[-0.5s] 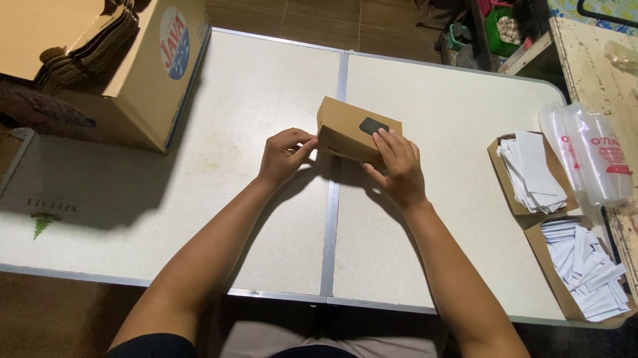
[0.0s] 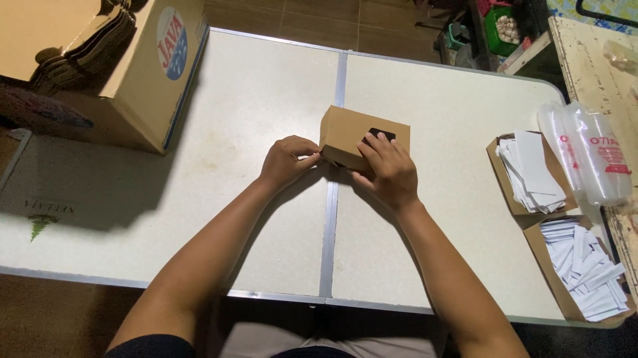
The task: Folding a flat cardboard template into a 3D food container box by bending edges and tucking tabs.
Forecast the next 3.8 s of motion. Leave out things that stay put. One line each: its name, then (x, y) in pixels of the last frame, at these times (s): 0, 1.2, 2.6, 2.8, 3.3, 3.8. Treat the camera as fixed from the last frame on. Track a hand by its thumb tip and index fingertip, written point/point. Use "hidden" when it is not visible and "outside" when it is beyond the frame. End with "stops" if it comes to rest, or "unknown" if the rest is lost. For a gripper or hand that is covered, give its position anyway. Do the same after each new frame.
brown cardboard food box with window: (363, 137) (352, 144) (349, 162) (349, 164) (349, 160) (356, 133)
left hand: (322, 153)/(323, 153) (321, 175)/(312, 143) (323, 168)/(319, 153) (322, 172)/(320, 156) (320, 148)/(323, 123) (306, 153)/(309, 155)
right hand: (351, 172)/(359, 145) (355, 175)/(377, 135) (372, 178)/(386, 164) (372, 176)/(385, 164) (342, 196)/(346, 144) (358, 172)/(372, 120)

